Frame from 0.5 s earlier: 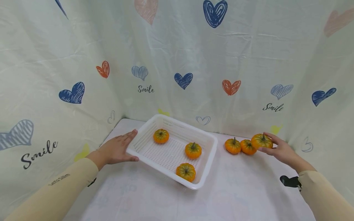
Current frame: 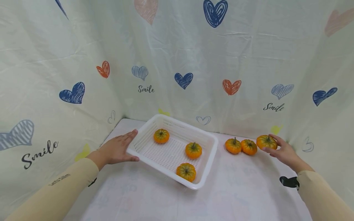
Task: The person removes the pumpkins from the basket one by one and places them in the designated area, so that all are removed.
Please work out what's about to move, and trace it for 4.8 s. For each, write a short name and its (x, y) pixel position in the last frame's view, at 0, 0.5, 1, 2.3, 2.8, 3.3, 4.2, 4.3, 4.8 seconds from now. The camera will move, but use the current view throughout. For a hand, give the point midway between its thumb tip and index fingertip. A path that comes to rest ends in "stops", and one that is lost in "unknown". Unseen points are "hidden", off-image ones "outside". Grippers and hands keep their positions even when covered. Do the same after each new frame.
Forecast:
right hand: (267, 142) (269, 142) (271, 145) (268, 150) (268, 149) (268, 149) (269, 131) (264, 126) (212, 115)

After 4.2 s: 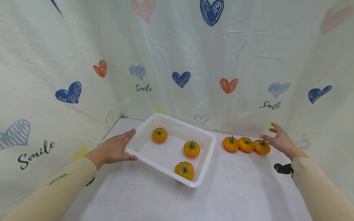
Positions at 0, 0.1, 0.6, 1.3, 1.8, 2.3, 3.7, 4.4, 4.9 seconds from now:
small orange pumpkin: (191, 149) (191, 149) (191, 149) (191, 149) (191, 149) (190, 150) (170, 152) stops
right hand: (266, 129) (261, 124) (210, 114) (183, 134) (181, 139) (180, 141) (167, 149) stops

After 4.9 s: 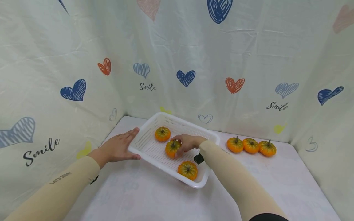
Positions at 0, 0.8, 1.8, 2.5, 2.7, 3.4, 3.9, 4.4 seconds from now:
small orange pumpkin: (174, 149) (175, 137) (180, 131) (192, 123) (197, 122) (219, 123) (230, 132) (236, 144)
right hand: (170, 150) (171, 138) (176, 130) (189, 121) (194, 121) (217, 122) (229, 131) (235, 143)

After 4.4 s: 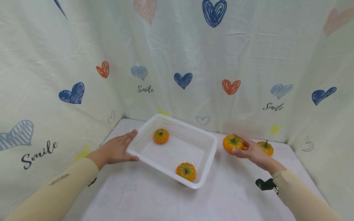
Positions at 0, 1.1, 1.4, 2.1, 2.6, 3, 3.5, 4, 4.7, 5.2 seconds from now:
small orange pumpkin: (233, 144) (235, 158) stops
right hand: (232, 143) (233, 158) (234, 159) (236, 159) (237, 159) (237, 160) (245, 153) (223, 129) (185, 136) (179, 145)

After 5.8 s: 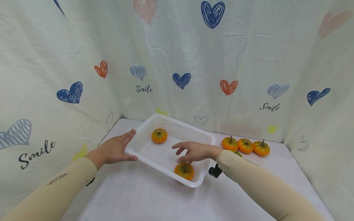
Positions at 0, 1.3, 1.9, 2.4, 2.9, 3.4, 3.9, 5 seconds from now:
small orange pumpkin: (184, 171) (184, 171) (184, 171) (183, 169) (182, 167) (179, 164) (178, 163) (175, 158)
right hand: (173, 158) (177, 164) (180, 170) (181, 169) (180, 167) (177, 164) (175, 162) (171, 157)

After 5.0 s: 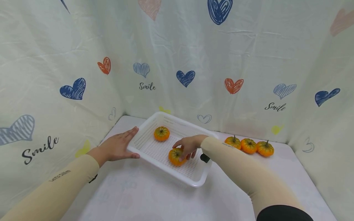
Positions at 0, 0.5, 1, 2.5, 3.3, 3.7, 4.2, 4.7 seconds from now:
small orange pumpkin: (178, 157) (176, 156) (175, 155) (186, 136) (225, 140) (243, 151) (257, 159) (259, 163)
right hand: (174, 156) (173, 157) (172, 158) (183, 136) (223, 140) (243, 150) (256, 160) (259, 164)

